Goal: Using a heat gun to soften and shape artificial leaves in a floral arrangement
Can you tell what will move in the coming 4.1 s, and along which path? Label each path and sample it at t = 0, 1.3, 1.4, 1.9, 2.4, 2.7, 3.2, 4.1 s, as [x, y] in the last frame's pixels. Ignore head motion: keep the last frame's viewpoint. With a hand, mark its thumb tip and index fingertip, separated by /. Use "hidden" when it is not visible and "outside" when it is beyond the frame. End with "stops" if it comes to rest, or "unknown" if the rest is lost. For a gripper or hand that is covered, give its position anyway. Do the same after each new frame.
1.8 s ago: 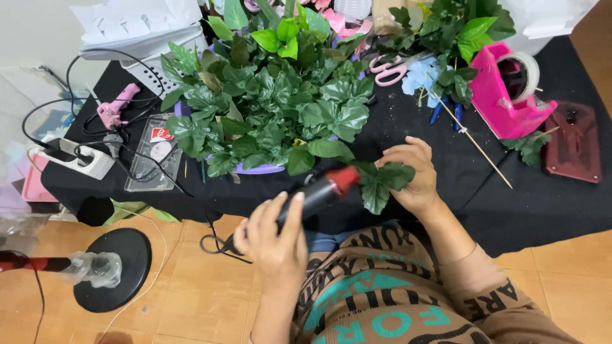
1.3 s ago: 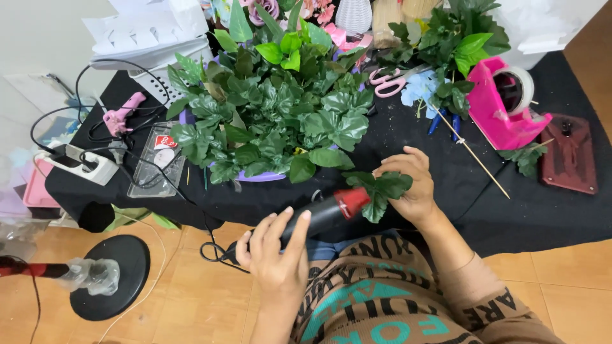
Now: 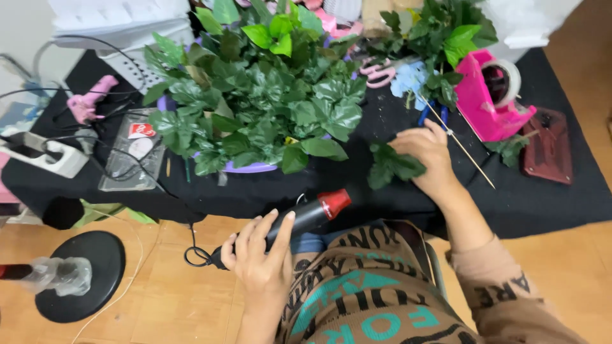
black and red heat gun: [298, 219] [259, 227] [250, 226] [219, 213] [225, 197] [220, 203] [266, 223] [305, 219]
large lobed green leaf sprig: [394, 165] [402, 118] [367, 96] [242, 91] [238, 101] hidden hidden hidden
long wooden skewer: [457, 142] [457, 142] [457, 142] [457, 142] [457, 142] [457, 142] [457, 142] [446, 132]
left hand: [271, 234]/[292, 217] [234, 242]/[248, 226] [226, 243]/[235, 226] [201, 232]/[203, 216] [207, 216]/[211, 196] [201, 215]/[206, 205] [246, 238]/[250, 225] [292, 234]/[294, 216]
right hand: [401, 151]/[393, 151] [397, 117]/[391, 85] [361, 90]/[348, 55] [234, 91]/[216, 76] [239, 103]/[219, 86] [254, 50]/[239, 25] [464, 54]/[462, 56] [448, 118]/[449, 104]

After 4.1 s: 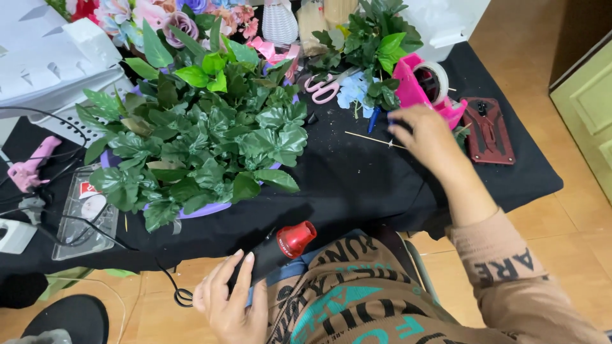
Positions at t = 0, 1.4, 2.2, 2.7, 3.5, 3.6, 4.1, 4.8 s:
black and red heat gun: [265, 257] [271, 256] [271, 236] [279, 232] [294, 227] [297, 229] [307, 228] [296, 229]
small three-leaf green sprig: [384, 93] [344, 164] [329, 187] [331, 181] [326, 182] [331, 177] [330, 176] [335, 172]
long wooden skewer: [387, 143] [403, 151] stops
left hand: [255, 274]/[252, 257] [258, 272]/[258, 254] [252, 249]/[261, 231] [257, 246]/[271, 230] [278, 240]/[288, 222] [277, 243]/[291, 224] [284, 243]/[300, 223] [274, 244]/[288, 227]
right hand: [389, 128]/[388, 115] [358, 151]/[340, 146] [329, 184]/[326, 185] [333, 184]/[331, 184] [335, 177]/[330, 182] [341, 172]/[336, 178] [341, 173]/[343, 179] [338, 170]/[346, 171]

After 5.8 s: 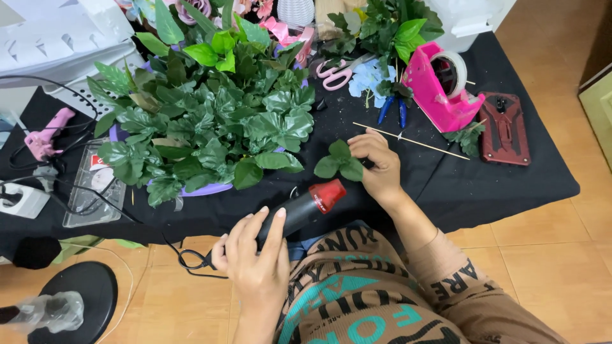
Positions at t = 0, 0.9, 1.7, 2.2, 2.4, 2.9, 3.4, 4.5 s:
black and red heat gun: [295, 213] [293, 209] [283, 213] [279, 219] [289, 219] [278, 230] [265, 235] [144, 213]
small three-leaf green sprig: [339, 161] [342, 179] [341, 169] [341, 175] [329, 174] [319, 181] [332, 204] [118, 10]
left hand: [269, 228]/[282, 213] [267, 222]/[284, 207] [258, 226]/[271, 215] [255, 229]/[271, 214] [262, 232]/[279, 217] [252, 242]/[266, 225] [241, 252]/[257, 229] [138, 229]/[123, 215]
right hand: [342, 160]/[349, 161] [339, 168]/[343, 170] [341, 164]/[347, 167] [341, 168]/[345, 170] [341, 158]/[340, 166] [329, 173]/[332, 178] [325, 189]/[331, 189] [148, 28]/outside

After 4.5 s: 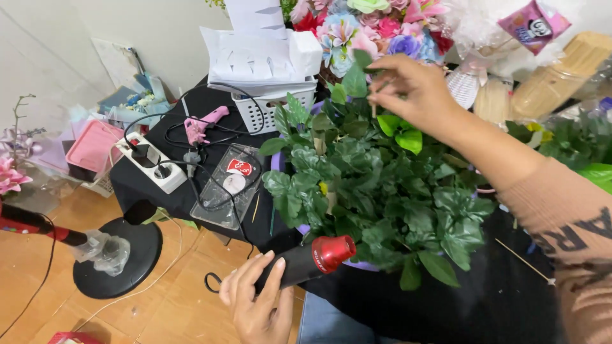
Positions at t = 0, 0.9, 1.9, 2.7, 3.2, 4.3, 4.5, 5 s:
black and red heat gun: [296, 266] [292, 259] [290, 263] [298, 269] [318, 313] outside stops
small three-leaf green sprig: [358, 75] [335, 89] [333, 78] [343, 86] hidden hidden hidden hidden
left hand: [281, 276]/[282, 263] [277, 267]/[279, 255] [275, 273]/[275, 260] [282, 277]/[286, 266] [300, 320]/[305, 314] outside/[383, 340] stops
right hand: [372, 96]/[368, 68] [330, 106]/[330, 98] [330, 93]/[331, 86] [337, 103]/[338, 97] outside/[599, 148] [522, 193]/[524, 182] [521, 191]/[540, 174] [561, 248]/[558, 232]

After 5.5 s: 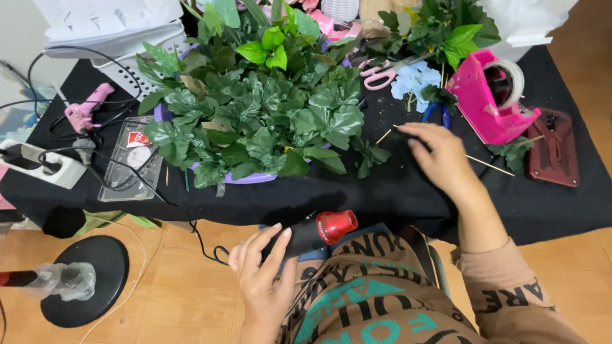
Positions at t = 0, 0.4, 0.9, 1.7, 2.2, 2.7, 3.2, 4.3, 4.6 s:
black and red heat gun: [301, 237] [302, 237] [309, 229] [310, 224] [314, 226] [311, 222] [303, 216] [328, 224] [320, 231]
dark green serrated leaf sprig: [370, 156] [370, 155] [376, 179] [368, 180] [365, 181] [360, 170] [363, 177] [377, 184] [373, 167]
left hand: [288, 250]/[288, 233] [289, 250]/[290, 234] [294, 244]/[296, 226] [296, 241]/[299, 219] [298, 244]/[300, 222] [299, 241]/[300, 220] [293, 235]/[293, 212] [305, 238]/[320, 220] [295, 248]/[308, 230]
right hand: [411, 142]/[400, 128] [386, 150]/[380, 146] [373, 180]/[373, 180] [374, 187]/[373, 186] [381, 180]/[380, 166] [378, 181]/[370, 175] [377, 187]/[374, 184] [379, 181]/[374, 186] [386, 173]/[378, 174]

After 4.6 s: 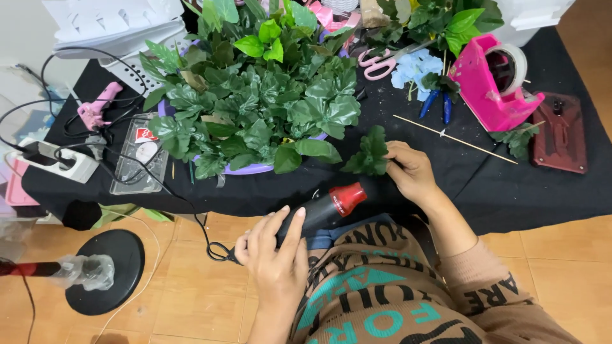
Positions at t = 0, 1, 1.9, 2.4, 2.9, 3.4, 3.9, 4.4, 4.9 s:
black and red heat gun: [314, 213] [329, 205] [326, 198] [324, 197] [328, 197] [327, 195] [318, 195] [323, 199] [319, 194]
dark green serrated leaf sprig: [369, 153] [363, 158] [370, 153] [378, 167] [369, 165] [372, 164] [367, 159] [376, 148] [388, 166]
left hand: [291, 230]/[302, 212] [305, 217]/[319, 199] [295, 212]/[314, 197] [294, 211]/[314, 194] [300, 209]/[318, 192] [302, 207]/[318, 190] [293, 210]/[307, 194] [301, 214]/[311, 195] [298, 208]/[309, 190]
right hand: [383, 159]/[375, 160] [381, 162]/[376, 162] [385, 154]/[378, 152] [385, 167]/[374, 168] [381, 169]/[372, 172] [383, 171]/[372, 172] [382, 158]/[375, 160] stops

